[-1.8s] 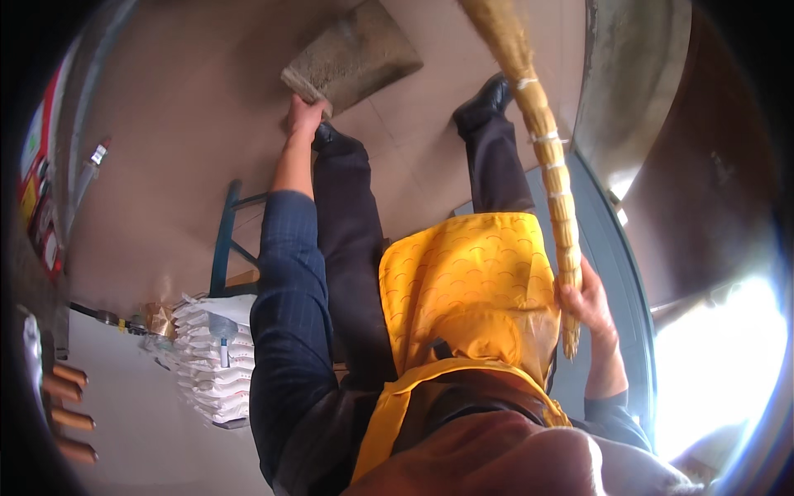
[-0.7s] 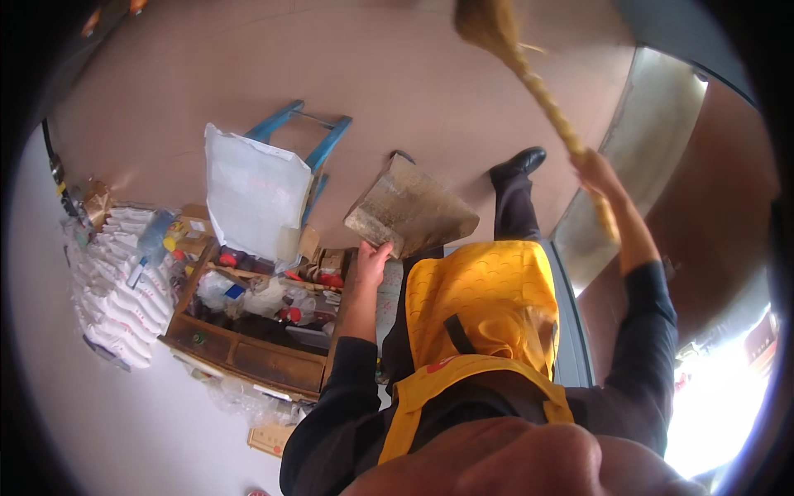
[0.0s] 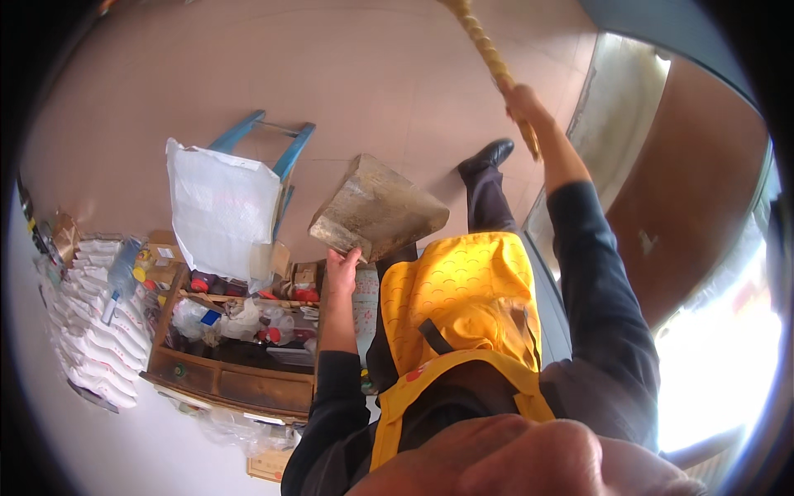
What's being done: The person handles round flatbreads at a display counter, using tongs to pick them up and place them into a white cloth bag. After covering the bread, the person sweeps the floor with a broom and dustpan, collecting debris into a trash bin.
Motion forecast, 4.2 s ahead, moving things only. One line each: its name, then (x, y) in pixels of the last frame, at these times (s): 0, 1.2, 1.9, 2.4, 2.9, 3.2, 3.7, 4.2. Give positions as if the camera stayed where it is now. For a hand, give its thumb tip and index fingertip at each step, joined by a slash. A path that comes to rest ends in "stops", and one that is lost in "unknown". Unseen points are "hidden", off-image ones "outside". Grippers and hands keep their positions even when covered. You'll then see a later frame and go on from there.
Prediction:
straw hand broom: (484, 47) (555, 117) (553, 125) (545, 129) (540, 141) (510, 142) (499, 137) (547, 196)
metal dustpan: (376, 208) (414, 166) (414, 138) (398, 98) (411, 91) (417, 88) (399, 96) (440, 75)
left hand: (359, 249)/(348, 239) (395, 208)/(378, 194) (392, 173)/(374, 155) (372, 117)/(358, 103) (386, 110)/(369, 98) (394, 107)/(379, 93) (379, 111)/(365, 99) (416, 90)/(403, 74)
right hand: (501, 85)/(509, 112) (560, 183)/(566, 184) (561, 194)/(570, 177) (559, 190)/(569, 171) (548, 211)/(555, 196) (553, 249)/(556, 227) (536, 225)/(541, 206) (572, 271)/(552, 262)

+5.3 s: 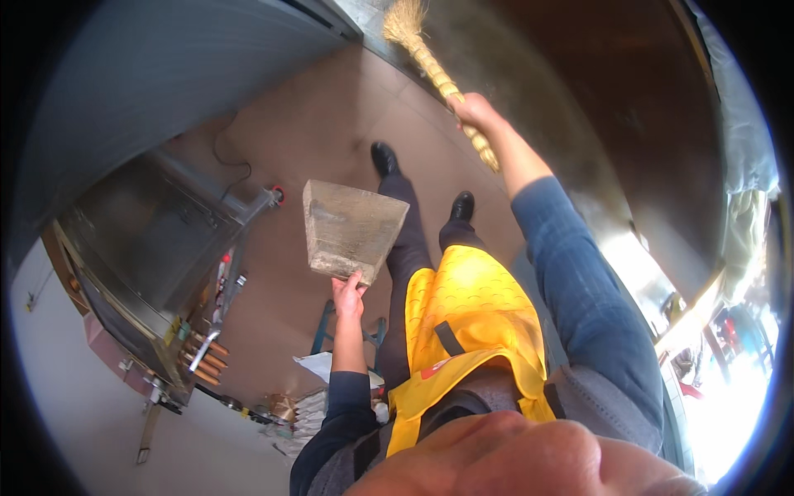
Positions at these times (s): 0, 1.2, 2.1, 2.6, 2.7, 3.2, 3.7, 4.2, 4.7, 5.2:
straw hand broom: (435, 74) (502, 92) (567, 164) (538, 173) (562, 196) (533, 176) (555, 218) (524, 172) (522, 153) (535, 137)
metal dustpan: (351, 229) (377, 152) (396, 149) (397, 149) (400, 147) (394, 133) (407, 133) (404, 135) (392, 134) (390, 141)
left hand: (359, 270)/(344, 259) (353, 190)/(337, 169) (365, 182)/(351, 160) (369, 182)/(351, 158) (372, 180)/(354, 155) (375, 176)/(359, 150) (377, 170)/(365, 142) (364, 168)/(353, 139) (351, 164)/(339, 139) (351, 170)/(339, 143)
right hand: (451, 101)/(460, 116) (513, 125)/(513, 149) (546, 200)/(547, 204) (526, 224)/(530, 226) (542, 234)/(545, 238) (509, 198)/(511, 203) (530, 225)/(522, 228) (509, 187)/(498, 191) (512, 151)/(503, 153) (533, 143)/(522, 143)

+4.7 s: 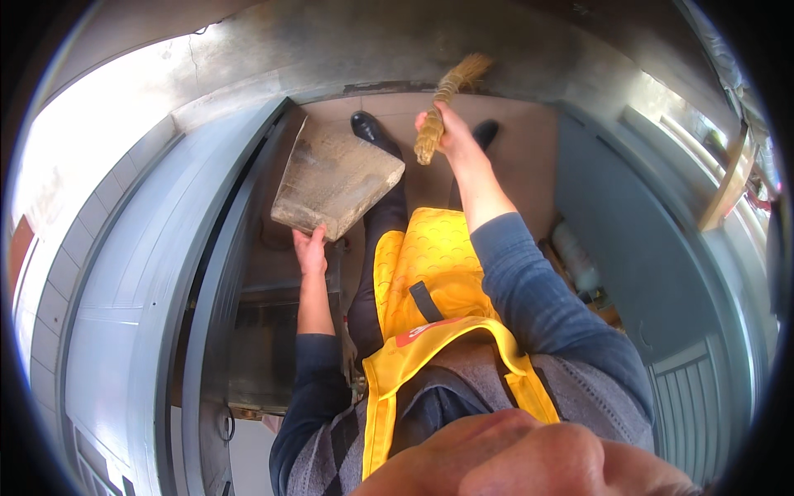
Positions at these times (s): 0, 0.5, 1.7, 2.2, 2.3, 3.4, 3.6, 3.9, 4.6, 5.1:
straw hand broom: (445, 94) (432, 87) (462, 106) (453, 151) (460, 150) (474, 136) (434, 155) (458, 141) (416, 158) (445, 108)
metal dustpan: (333, 175) (337, 179) (337, 155) (335, 148) (337, 143) (348, 134) (344, 131) (344, 133) (337, 162) (351, 174)
left hand: (322, 225)/(303, 210) (327, 226)/(307, 211) (321, 193)/(308, 184) (320, 174)/(297, 165) (322, 168)/(298, 159) (327, 145)/(305, 133) (327, 148)/(303, 137) (329, 158)/(305, 149) (345, 181)/(322, 185) (355, 207)/(332, 208)
right hand: (435, 100)/(429, 108) (435, 93)/(425, 102) (512, 133)/(519, 127) (483, 190)/(483, 200) (488, 199)/(488, 205) (489, 190)/(499, 172) (463, 203)/(473, 184) (494, 214)/(498, 186) (475, 203)/(473, 175) (473, 156)/(474, 132)

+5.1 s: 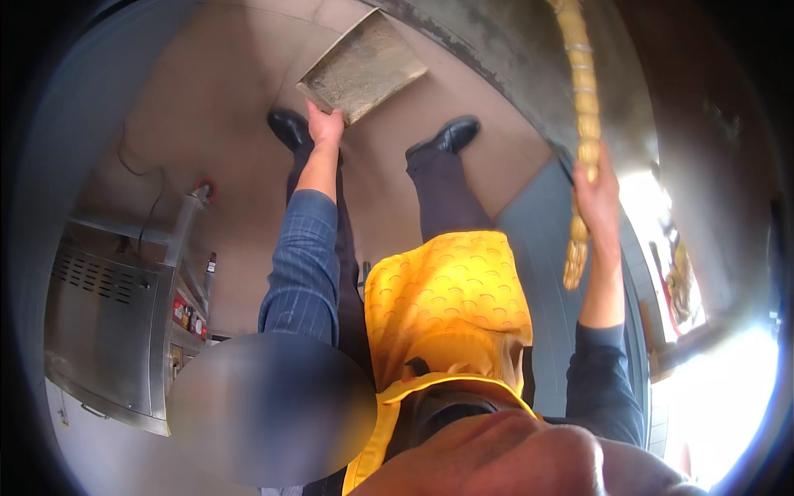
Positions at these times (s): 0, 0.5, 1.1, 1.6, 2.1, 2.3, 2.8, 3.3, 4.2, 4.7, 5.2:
straw hand broom: (586, 99) (526, 164) (543, 215) (540, 278) (565, 333) (562, 332) (565, 327) (553, 357) (559, 361) (386, 272) (276, 210)
metal dustpan: (362, 67) (373, 72) (372, 73) (320, 110) (417, 238) (445, 274) (432, 300) (445, 346) (393, 361) (400, 305) (416, 243)
gray-blue metal door with barred window: (552, 285) (552, 285) (552, 285) (552, 285) (552, 285) (552, 285) (552, 285) (626, 402) (664, 436) stops
left hand: (339, 110)/(305, 95) (348, 109)/(321, 92) (333, 138)/(312, 120) (303, 235)/(258, 191) (374, 329)/(329, 287) (386, 343)/(355, 309) (374, 343)/(352, 318) (413, 363)/(394, 343) (412, 373)/(392, 359) (432, 328)/(419, 314) (456, 266)/(438, 260)
right hand: (574, 173)/(589, 148) (532, 288)/(550, 258) (532, 285)/(543, 268) (530, 328)/(535, 321) (556, 364)/(559, 359) (558, 365)/(561, 359) (564, 362)/(568, 358) (562, 388)/(563, 387) (599, 391)/(607, 385) (497, 321)/(510, 310) (308, 215)/(293, 199)

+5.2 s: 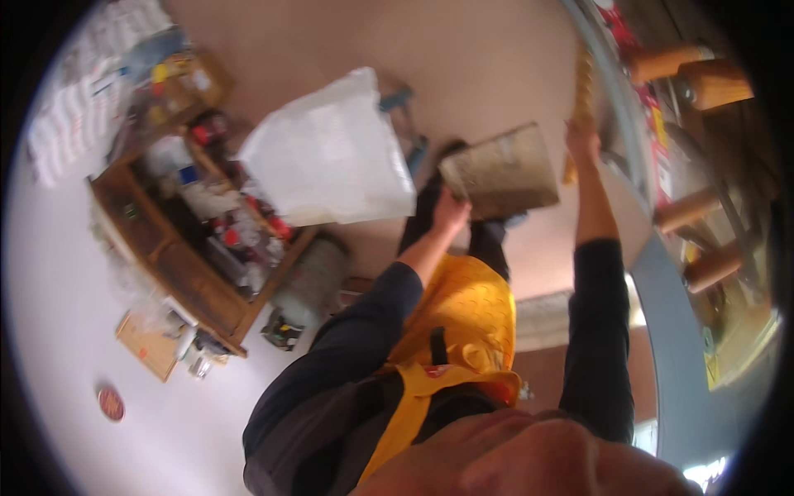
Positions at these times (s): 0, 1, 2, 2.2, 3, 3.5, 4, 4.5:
straw hand broom: (583, 99) (571, 163) (540, 288) (506, 312) (402, 354) (384, 354) (387, 360) (395, 360)
metal dustpan: (501, 172) (480, 113) (503, 131) (493, 136) (504, 222) (488, 260) (483, 254) (490, 257)
left hand: (467, 200)/(452, 174) (465, 132)/(438, 118) (463, 159)/(450, 142) (450, 159)/(439, 137) (465, 202)/(478, 176) (453, 246)/(469, 226) (446, 243)/(464, 223) (454, 247)/(471, 225)
right hand: (569, 119)/(581, 117) (570, 250)/(581, 236) (507, 390)/(493, 383) (471, 383)/(463, 375) (316, 401)/(330, 391) (285, 393)/(301, 387) (289, 402)/(303, 398) (292, 402)/(311, 402)

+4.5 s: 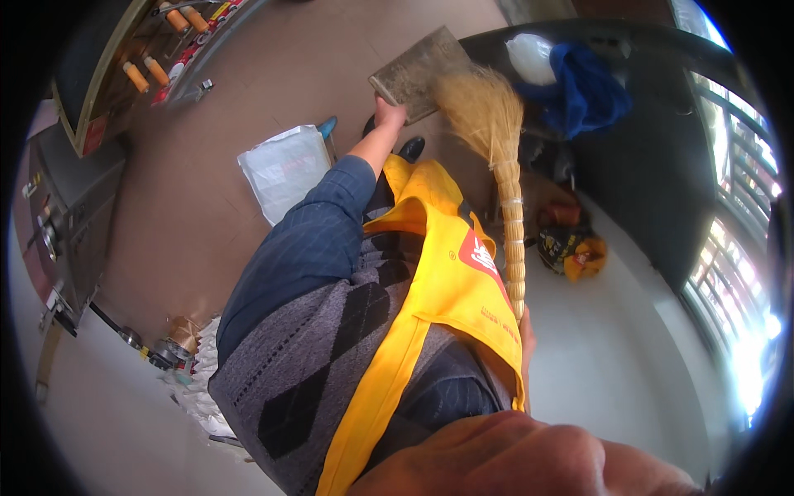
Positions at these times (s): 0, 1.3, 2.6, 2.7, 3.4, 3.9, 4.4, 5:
straw hand broom: (507, 186) (485, 270) (500, 245) (503, 241) (497, 229) (510, 218) (521, 223) (511, 223)
metal dustpan: (419, 73) (471, 140) (511, 133) (510, 130) (511, 142) (503, 134) stops
left hand: (404, 107)/(386, 92) (447, 143)/(448, 118) (493, 155)/(505, 143) (497, 155)/(506, 142) (505, 154)/(500, 140) (492, 148)/(490, 133) (497, 149)/(494, 126) (494, 146)/(484, 122)
right hand: (503, 324)/(519, 305) (448, 369)/(442, 360) (503, 329)/(477, 320) (507, 326)/(480, 317) (493, 319)/(483, 309) (490, 284)/(497, 280) (512, 293)/(522, 284) (505, 310)/(505, 302)

